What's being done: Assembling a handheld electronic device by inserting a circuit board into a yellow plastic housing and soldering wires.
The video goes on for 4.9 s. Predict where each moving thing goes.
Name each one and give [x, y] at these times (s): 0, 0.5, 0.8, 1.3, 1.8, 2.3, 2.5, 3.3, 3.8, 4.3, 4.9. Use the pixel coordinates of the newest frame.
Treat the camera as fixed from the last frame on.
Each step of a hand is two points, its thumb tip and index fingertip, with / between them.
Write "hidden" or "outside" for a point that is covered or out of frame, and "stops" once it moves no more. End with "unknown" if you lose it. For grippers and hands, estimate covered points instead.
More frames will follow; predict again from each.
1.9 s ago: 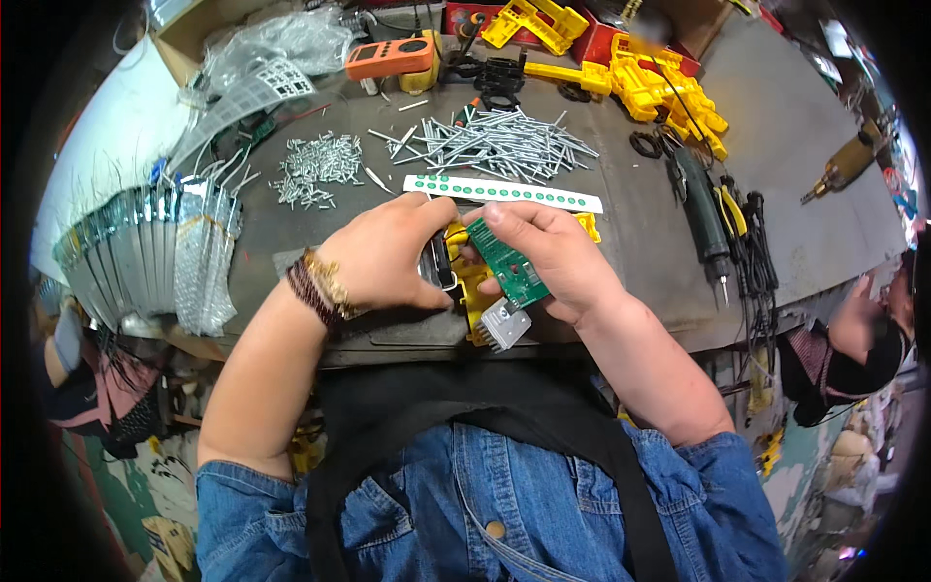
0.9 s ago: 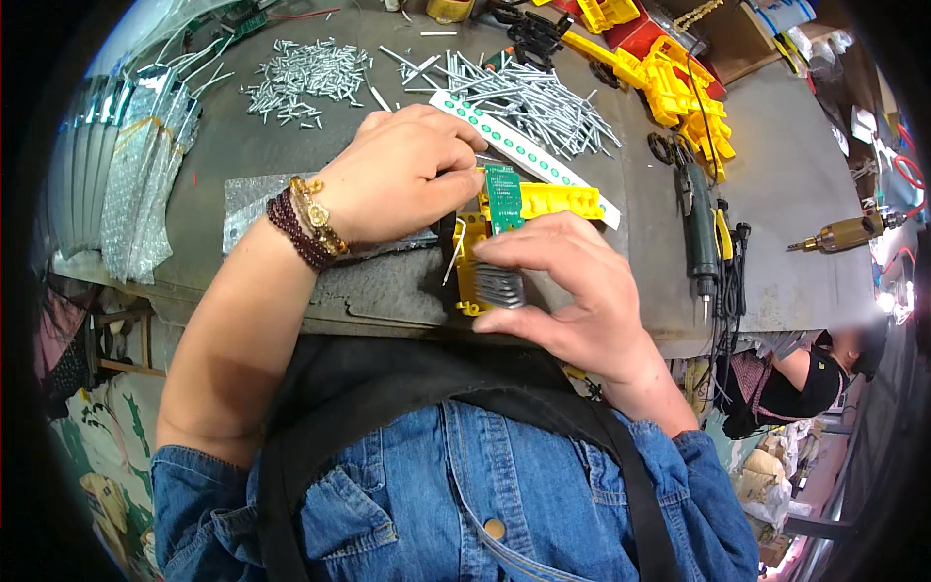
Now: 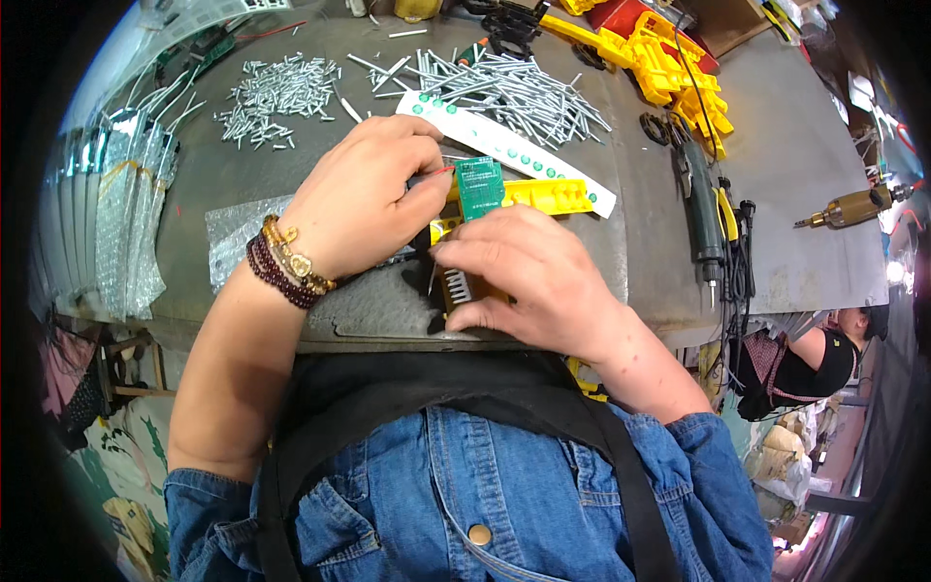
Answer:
yellow housing half with bubble-wrapped blade: [512, 199] [511, 224] stops
green circuit board with heat sink: [482, 196] [486, 246] stops
bundled black power cord: hidden [753, 252] [800, 235] [254, 179] [196, 186] [207, 172] [211, 167] [226, 150] stops
left hand: [438, 180]/[428, 173] [412, 186]/[422, 144] [396, 203]/[392, 139] [227, 79]/[246, 73] [408, 305]/[420, 241] [418, 246]/[419, 228] [421, 231]/[420, 219] [466, 224]/[452, 205] [462, 227]/[451, 211] stops
right hand: [463, 320]/[452, 259] [736, 251]/[751, 257] [764, 229]/[781, 220] [519, 373]/[491, 328] [437, 280]/[450, 259] outside outside [655, 116]/[639, 130] [650, 123]/[641, 131] [632, 123]/[623, 125] [637, 121]/[625, 134]

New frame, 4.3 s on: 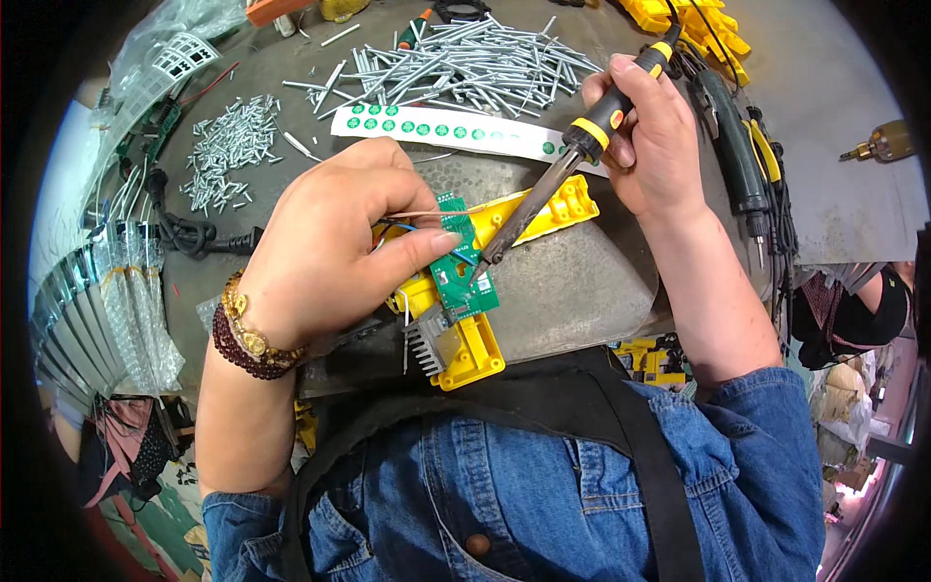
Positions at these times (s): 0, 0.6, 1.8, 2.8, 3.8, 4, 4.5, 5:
black and yellow soldering iron: [588, 137] [596, 132] [646, 119] [671, 116] [633, 197] [627, 193] [623, 193] [676, 160]
left hand: [435, 242]/[415, 226] [436, 249]/[420, 230] [443, 247]/[427, 227] [403, 259]/[400, 245] [414, 250]/[406, 237] [417, 248]/[410, 232] stops
right hand: [623, 62]/[613, 68] [628, 59]/[618, 79] [698, 50]/[674, 65] [725, 61]/[696, 58] [720, 122]/[708, 122] [708, 119]/[702, 120] [704, 123]/[702, 122] [755, 109]/[717, 106]

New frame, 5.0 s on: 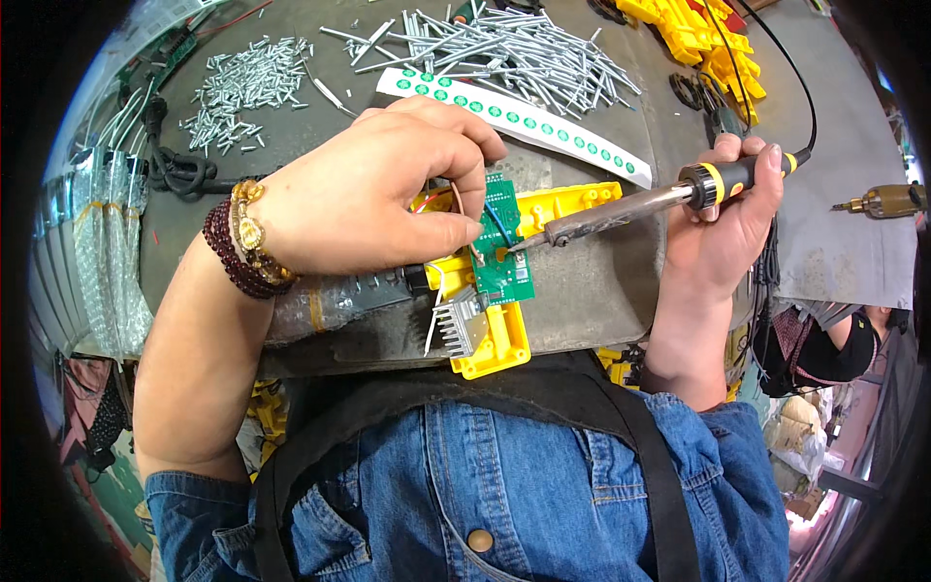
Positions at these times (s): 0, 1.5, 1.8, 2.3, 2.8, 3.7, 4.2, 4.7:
green circuit board with heat sink: [500, 242] [511, 257] [513, 251] [492, 210] [495, 220] [492, 212] stops
black and yellow soldering iron: [704, 185] [709, 201] [707, 200] [696, 189] [668, 176] [624, 160] [631, 164] [644, 166]
left hand: [454, 229]/[448, 210] [414, 265]/[464, 240] [413, 348]/[463, 258] [429, 283]/[416, 215] [450, 251]/[466, 238] [449, 248]/[451, 236] stops
right hand: [782, 156]/[749, 146] [788, 163]/[752, 157] [786, 160]/[753, 155] [777, 153]/[746, 153] [753, 136]/[720, 140] [686, 102]/[668, 117] [689, 105]/[675, 116] [704, 112]/[689, 117]

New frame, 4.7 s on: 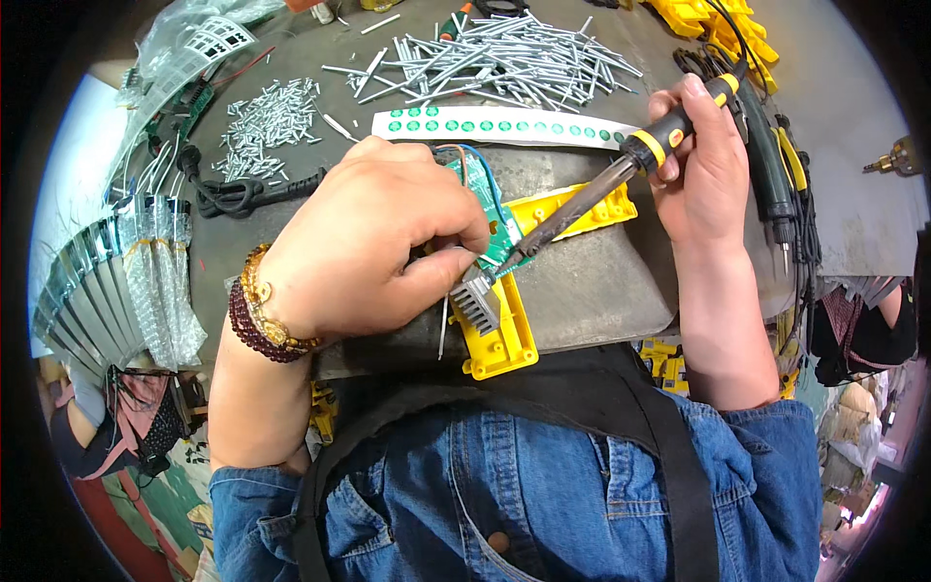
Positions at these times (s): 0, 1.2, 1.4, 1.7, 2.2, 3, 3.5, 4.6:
black and yellow soldering iron: [644, 150] [641, 153] [642, 151] [640, 153] [652, 145] [629, 149] [644, 142] [680, 136]
left hand: [453, 254]/[458, 245] [456, 256]/[464, 251] [457, 254]/[464, 248] [457, 256]/[465, 250] [456, 256]/[464, 251] [452, 257]/[462, 248] [453, 257]/[458, 249] [414, 302]/[424, 286]
right hand: [694, 81]/[682, 89] [691, 79]/[675, 81] [690, 79]/[673, 81] [689, 80]/[673, 85] [697, 76]/[681, 83] [678, 78]/[661, 88] [697, 73]/[674, 87] [734, 82]/[705, 83]

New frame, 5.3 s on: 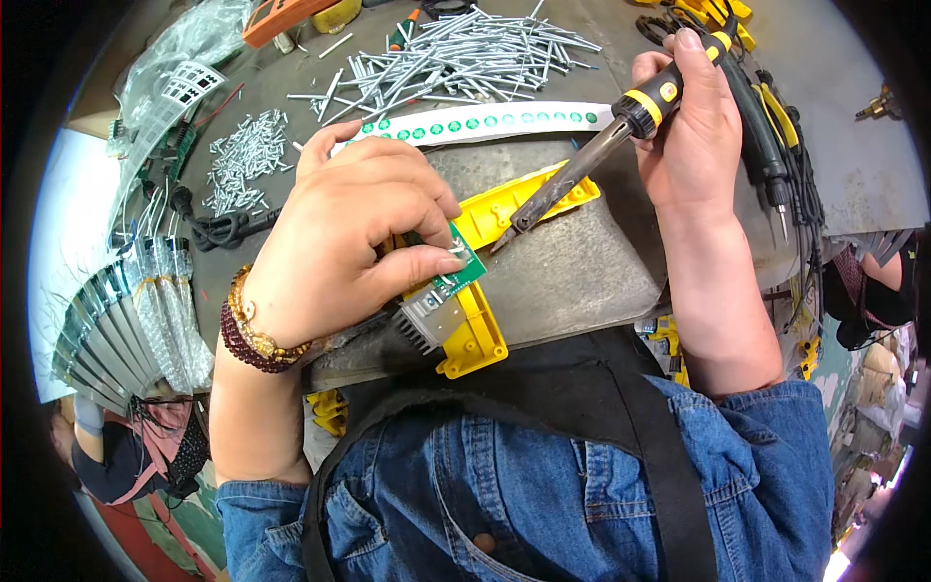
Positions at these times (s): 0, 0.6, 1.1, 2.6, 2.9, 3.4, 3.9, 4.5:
green circuit board with heat sink: [455, 259] [462, 259] [460, 261] [453, 271] [446, 231] [445, 264] [435, 272] [438, 281]
black and yellow soldering iron: [639, 113] [600, 118] [588, 118] outside outside hidden hidden hidden
left hand: [429, 261]/[428, 241] [432, 266]/[429, 248] [430, 260]/[428, 245] [423, 266]/[420, 258] [437, 338]/[411, 277] [425, 372]/[392, 313] [437, 388]/[410, 330] [435, 384]/[403, 329]
right hand: [691, 40]/[661, 44] [644, 37]/[625, 50] [618, 41]/[614, 63] outside outside outside [521, 360]/[520, 355] [520, 362]/[507, 358]

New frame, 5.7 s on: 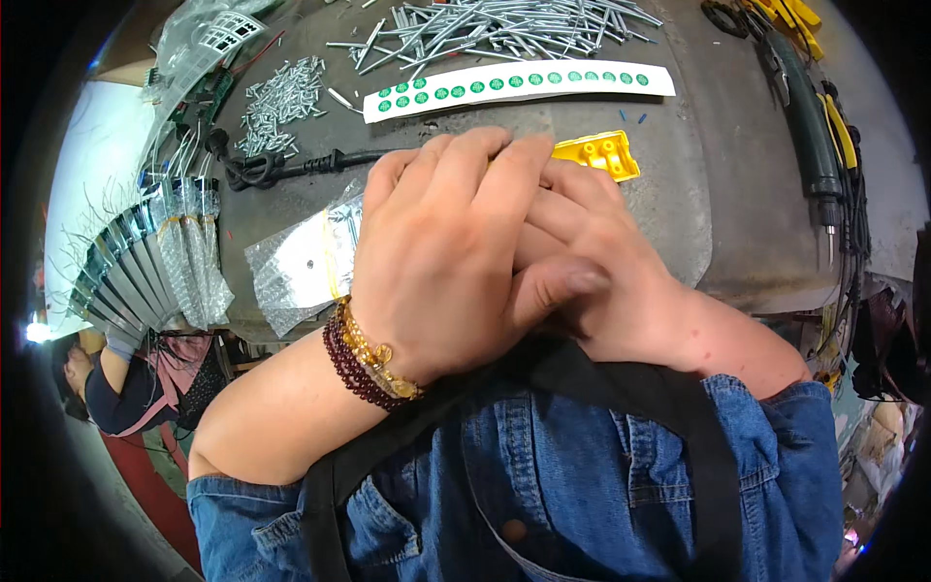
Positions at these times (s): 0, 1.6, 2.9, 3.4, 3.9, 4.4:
yellow housing half with bubble-wrapped blade: [560, 160] [485, 176] [471, 202] stops
green circuit board with heat sink: hidden [453, 243] [447, 293] stops
bundled black power cord: [256, 170] [251, 166] [237, 182] stops
dark green electric screwdriver: [810, 134] [810, 134] [846, 247] outside [199, 567] [189, 540]
left hand: [590, 273]/[537, 140] [426, 199]/[447, 176] [355, 156]/[352, 144] [438, 278]/[434, 233] [433, 282]/[415, 209] [384, 218]/[377, 167]
right hand: [523, 302]/[483, 240] [510, 303]/[484, 212] [820, 377]/[800, 224] unknown

